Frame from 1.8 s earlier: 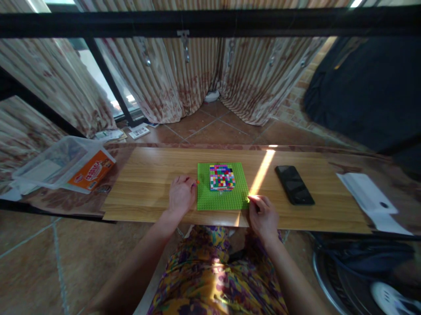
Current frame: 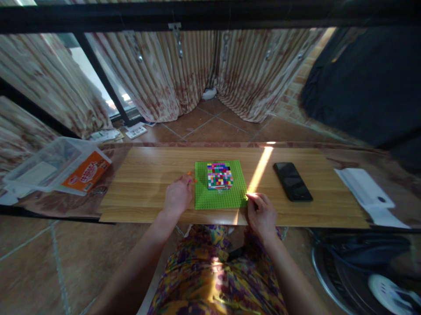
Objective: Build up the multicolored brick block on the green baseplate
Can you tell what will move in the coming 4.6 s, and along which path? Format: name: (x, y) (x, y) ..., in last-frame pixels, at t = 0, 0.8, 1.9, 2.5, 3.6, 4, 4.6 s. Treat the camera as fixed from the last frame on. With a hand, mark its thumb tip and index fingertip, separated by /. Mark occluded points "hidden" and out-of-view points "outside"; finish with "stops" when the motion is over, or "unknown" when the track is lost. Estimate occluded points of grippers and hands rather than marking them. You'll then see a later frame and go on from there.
left hand: (189, 185)/(192, 181) (207, 185)/(213, 184) (211, 185)/(214, 178) (209, 185)/(210, 178) (207, 178)/(206, 180) (186, 183)/(189, 183) (199, 183)/(200, 184)

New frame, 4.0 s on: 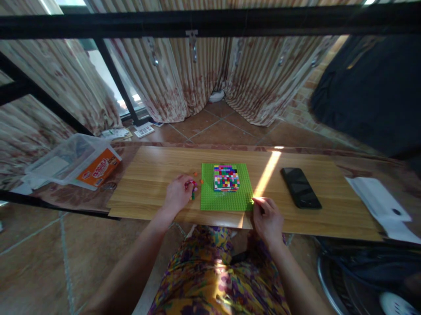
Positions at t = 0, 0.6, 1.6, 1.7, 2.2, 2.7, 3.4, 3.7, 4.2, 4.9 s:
green baseplate with multicolored brick block: (226, 186) (226, 186) (226, 186) (226, 186) (226, 186) (226, 186) (226, 186) (234, 192) (237, 190) (224, 191)
left hand: (192, 183)/(195, 183) (205, 184)/(207, 185) (217, 184)/(216, 185) (217, 185)/(216, 186) (211, 182)/(212, 187) (177, 203)/(171, 187) (197, 189)/(199, 181) (197, 187)/(198, 174) (197, 186)/(201, 180) (190, 189)/(192, 175)
right hand: (256, 203)/(251, 201) (256, 203)/(251, 201) (256, 203)/(252, 200) (256, 203)/(252, 200) (255, 202)/(250, 200) (255, 203)/(251, 199) (225, 189)/(221, 166) (230, 184)/(244, 168) (241, 196)/(242, 169) (199, 186)/(196, 184)

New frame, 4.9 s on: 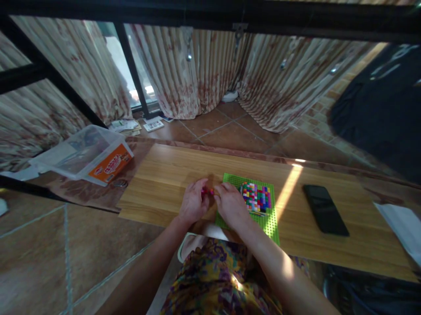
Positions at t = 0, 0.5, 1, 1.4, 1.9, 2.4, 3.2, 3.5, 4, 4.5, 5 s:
small magenta brick: hidden hidden hidden (206, 191) (239, 185) (256, 184) hidden hidden hidden hidden hidden
right hand: (216, 194)/(213, 191) (210, 190)/(208, 192) (208, 195)/(206, 192) (211, 195)/(205, 194) (239, 188)/(232, 184) (259, 184)/(253, 180) (249, 180)/(241, 174) (249, 180)/(241, 177) (248, 179)/(241, 178) (248, 182)/(242, 178) (226, 189)/(219, 188)

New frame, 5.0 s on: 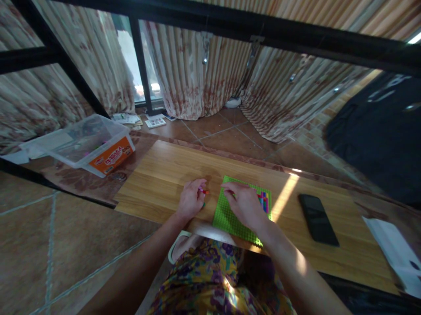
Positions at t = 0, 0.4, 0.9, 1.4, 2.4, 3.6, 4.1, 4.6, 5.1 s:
small orange-red brick: (208, 192) (207, 192) (245, 190) (250, 186) (247, 186) hidden hidden hidden hidden
small dark green brick: hidden hidden (203, 203) (203, 203) (203, 203) (219, 205) (256, 190) (252, 187) (252, 187)
right hand: (227, 190)/(220, 189) (209, 193)/(205, 194) (246, 193)/(241, 192) (251, 186)/(248, 186) (250, 187)/(248, 185) (219, 208)/(217, 206) (257, 192)/(256, 192) (254, 187)/(251, 188) (254, 186)/(250, 188)

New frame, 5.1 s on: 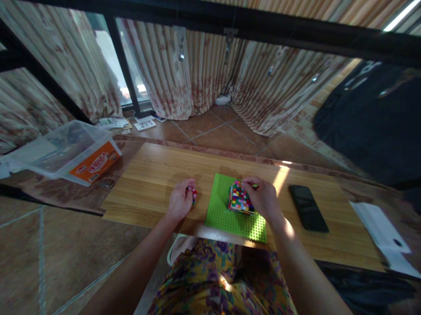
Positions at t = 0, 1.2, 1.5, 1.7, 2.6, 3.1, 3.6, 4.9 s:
right hand: (243, 182)/(240, 185) (235, 186)/(230, 184) (205, 199)/(198, 195) (200, 196)/(196, 193) (202, 197)/(196, 195) (204, 192)/(199, 189) (208, 194)/(203, 193) (247, 182)/(243, 182)

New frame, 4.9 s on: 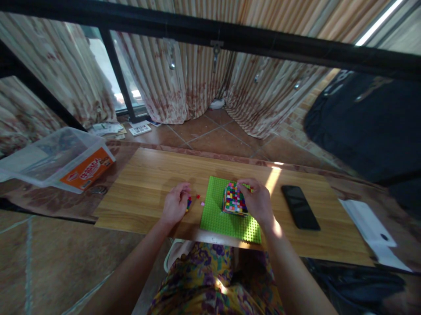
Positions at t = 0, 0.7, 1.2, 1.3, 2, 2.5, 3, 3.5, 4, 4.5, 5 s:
small pale pink brick: (202, 204) (202, 204) (202, 204) (202, 204) (210, 199) (245, 187) (240, 185) (240, 185) hidden hidden hidden
right hand: (240, 184)/(237, 184) (237, 186)/(234, 185) (223, 193)/(220, 192) (210, 200)/(207, 201) (211, 200)/(207, 201) (247, 187)/(241, 186) (242, 186)/(236, 184) (243, 184)/(236, 182) (240, 184)/(238, 179) (241, 184)/(240, 178) (201, 198)/(196, 199)

